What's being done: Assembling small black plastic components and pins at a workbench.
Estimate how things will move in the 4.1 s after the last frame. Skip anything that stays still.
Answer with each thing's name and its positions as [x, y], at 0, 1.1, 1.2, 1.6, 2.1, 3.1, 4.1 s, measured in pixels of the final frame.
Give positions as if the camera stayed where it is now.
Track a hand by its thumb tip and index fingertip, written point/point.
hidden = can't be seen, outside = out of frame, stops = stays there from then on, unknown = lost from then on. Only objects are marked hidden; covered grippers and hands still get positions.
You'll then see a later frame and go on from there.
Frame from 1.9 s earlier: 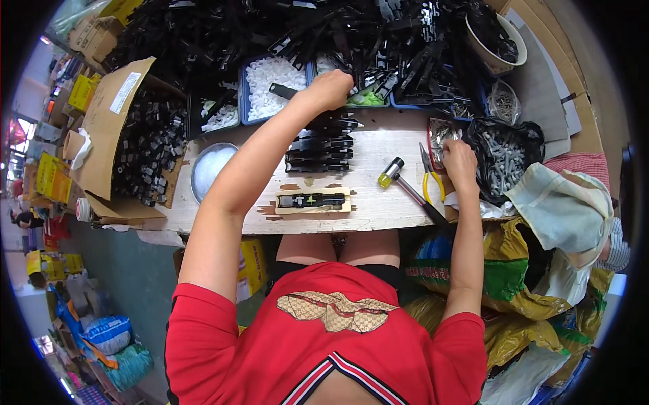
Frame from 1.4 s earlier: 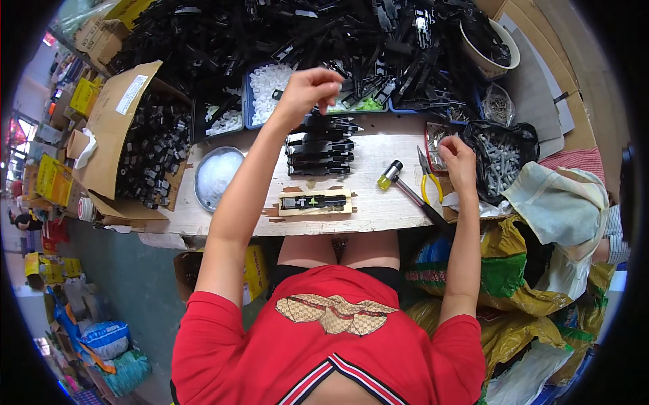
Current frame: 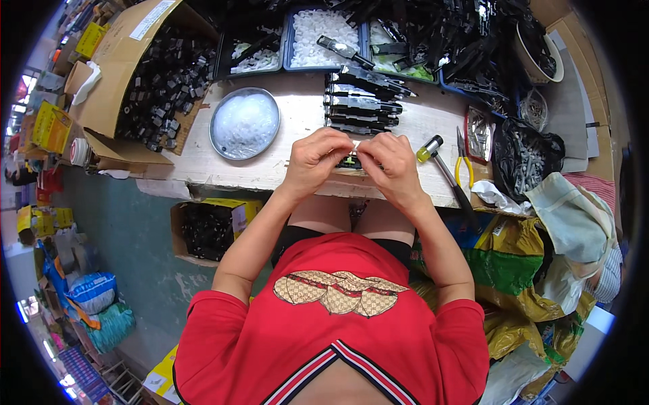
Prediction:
small green plastic piece: [354, 149] [347, 161] [348, 161] [351, 161] [354, 161] [355, 161] hidden
left hand: [344, 152]/[349, 144] [339, 169]/[342, 154] [339, 169]/[342, 154] [340, 170]/[343, 157] [341, 169]/[344, 156] [346, 166]/[348, 161] [341, 167]/[340, 165]
right hand: [362, 156]/[362, 150] [356, 167]/[357, 163] [354, 166]/[357, 164] [358, 160]/[359, 158] [363, 164]/[364, 161] [362, 168]/[362, 164] [355, 165]/[359, 165]

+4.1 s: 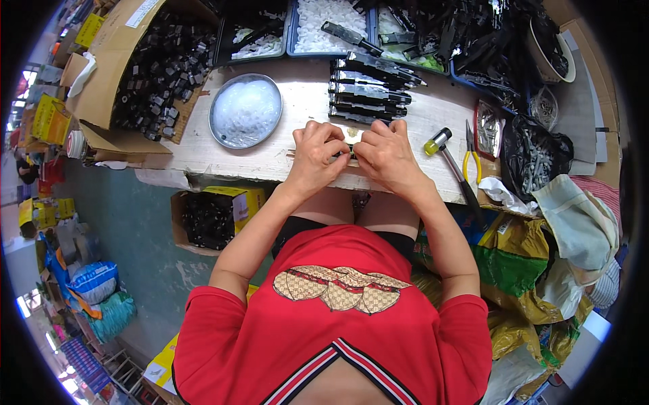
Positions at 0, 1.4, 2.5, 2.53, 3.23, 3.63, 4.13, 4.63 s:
thin greased spring: hidden hidden [240, 49] [241, 58] [256, 109] [280, 119] [330, 126] [338, 129]
small grey plastic tube: hidden hidden hidden hidden [543, 147] [454, 118] [362, 130] [358, 132]
left hand: [346, 157]/[344, 155] [301, 80]/[299, 70] [240, 51]/[241, 46] [243, 63]/[242, 56] [261, 123]/[263, 118] [275, 122]/[274, 116] [319, 132]/[319, 123] [327, 135]/[326, 127]
right hand: [360, 156]/[364, 156] [530, 168]/[535, 156] [531, 162]/[536, 166] [532, 164]/[538, 168] [544, 147]/[546, 140] [453, 124]/[451, 111] [372, 139]/[375, 128] [364, 141]/[368, 131]

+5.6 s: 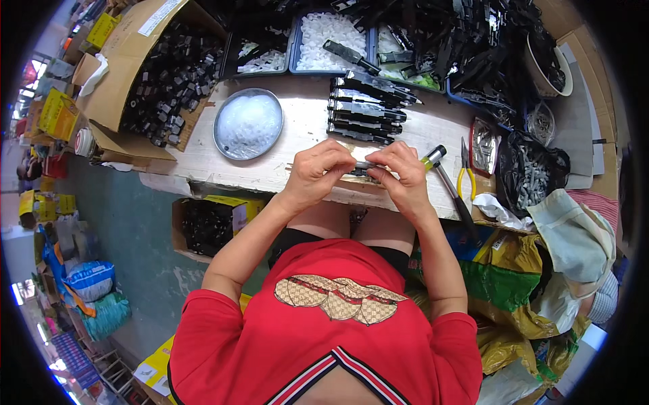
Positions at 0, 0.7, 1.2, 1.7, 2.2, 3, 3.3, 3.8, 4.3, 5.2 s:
small mallet with yellow-tipped head: [448, 184] [448, 184] [448, 184] [448, 184] [448, 184] [448, 184] [448, 184] [448, 184] [440, 181] [398, 197]
flat black plastic cover: hidden hidden hidden hidden hidden [347, 159] [330, 164] [338, 166] [344, 170] [344, 170]
left hand: [348, 170]/[353, 161] [347, 173]/[349, 158] [347, 174]/[347, 170] [346, 173]/[346, 170] [345, 177]/[346, 173] [330, 175]/[327, 147] [325, 172]/[327, 148] [323, 172]/[333, 155] [317, 173]/[352, 167] [325, 170]/[352, 166]
right hand: [372, 172]/[369, 159] [381, 175]/[380, 163] [381, 175]/[376, 164] [387, 181]/[378, 174] [417, 49]/[422, 48] [366, 172]/[367, 152] [347, 174]/[347, 158] [356, 171]/[355, 154] [437, 179]/[438, 169] [390, 183]/[397, 176]

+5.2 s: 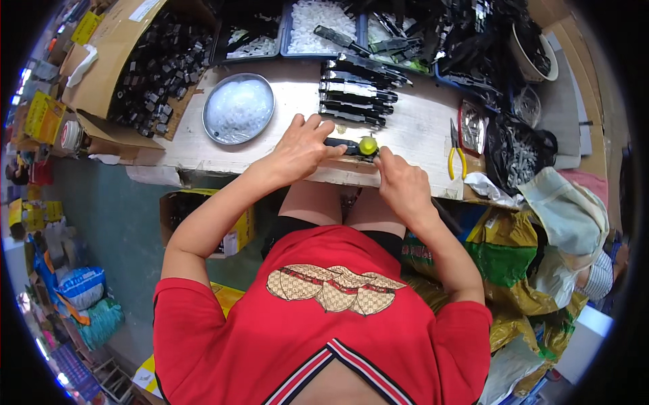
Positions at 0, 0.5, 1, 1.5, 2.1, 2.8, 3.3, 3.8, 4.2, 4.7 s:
small mallet with yellow-tipped head: [391, 176] [376, 171] [378, 139] [406, 144] [438, 155] stops
long black plastic housing: [345, 150] [345, 150] [345, 150] [344, 151] [365, 75] hidden hidden hidden hidden hidden
flat black plastic cover: [345, 147] [345, 147] [345, 147] [341, 148] [365, 71] hidden hidden hidden hidden hidden
long black plastic housing: hidden hidden hidden hidden hidden hidden [271, 19] [313, 144] [321, 147] [328, 147]
small black and silver block: hidden hidden hidden hidden hidden hidden hidden hidden [183, 106] [313, 141]
left hand: [316, 154]/[343, 149] [315, 153]/[334, 120] [324, 168]/[336, 148] [326, 165]/[340, 149] [348, 84]/[358, 76] [204, 97]/[200, 90] [191, 97]/[185, 95] [192, 99]/[186, 95] [186, 113]/[182, 110] [314, 134]/[311, 130]
right hand: [382, 164]/[388, 157] [361, 159]/[364, 154] [352, 124]/[357, 125] [390, 128]/[388, 120] [430, 130]/[429, 120] [278, 30]/[274, 27] [330, 11]/[307, 7] [324, 149]/[314, 145] [335, 156]/[327, 138] [338, 154]/[336, 134]

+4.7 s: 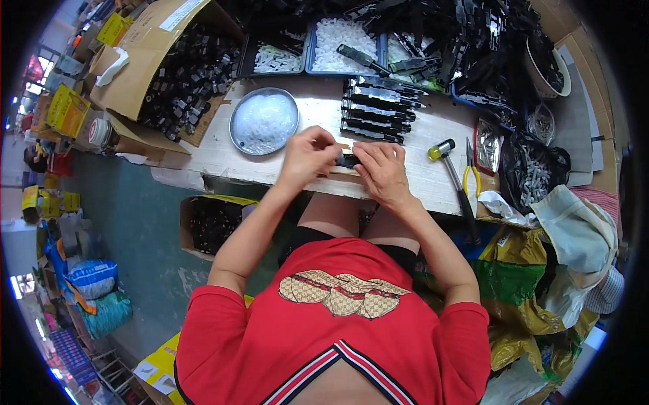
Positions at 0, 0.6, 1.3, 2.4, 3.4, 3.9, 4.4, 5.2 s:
long black plastic housing: [349, 161] [351, 160] [364, 164] stops
small white plastic wheel: hidden hidden hidden [372, 128] [369, 142] [366, 149] [349, 146] hidden
left hand: [337, 148]/[334, 144] [337, 155]/[333, 152] [335, 66]/[329, 57] [365, 124]/[368, 117] [368, 148]/[372, 133] [360, 151]/[366, 138] [349, 148]/[350, 133] [349, 159]/[346, 148]
right hand: [359, 168]/[357, 149] [360, 166]/[359, 152] [491, 153]/[490, 153] [460, 143]/[460, 140] [384, 140]/[381, 136] [376, 155]/[375, 150] [365, 151]/[367, 149] [394, 150]/[393, 140]

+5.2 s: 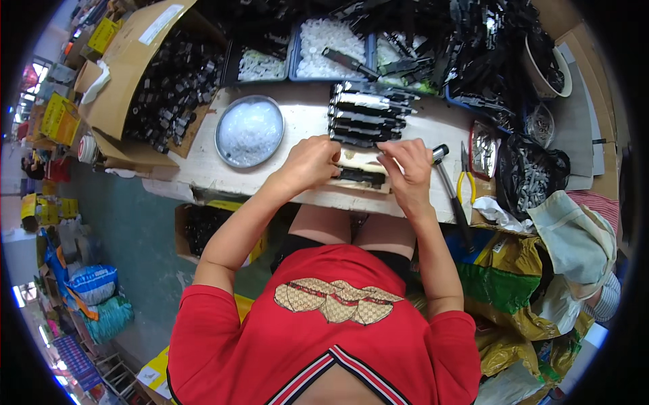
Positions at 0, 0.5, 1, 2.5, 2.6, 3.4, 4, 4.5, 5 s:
left hand: [338, 167]/[334, 155] [381, 53]/[382, 52] [394, 78]/[394, 73] [343, 179]/[349, 161] [342, 182]/[349, 163] [338, 181]/[344, 167] [450, 116]/[451, 116] [461, 95]/[470, 96] [448, 98]/[457, 102]
right hand: [383, 158]/[382, 149] [407, 161]/[407, 152] [419, 147]/[420, 138] [359, 175]/[360, 172] [358, 176]/[359, 172] [358, 180]/[355, 173] [482, 155]/[481, 152] [478, 158]/[476, 153] [476, 157]/[473, 154]

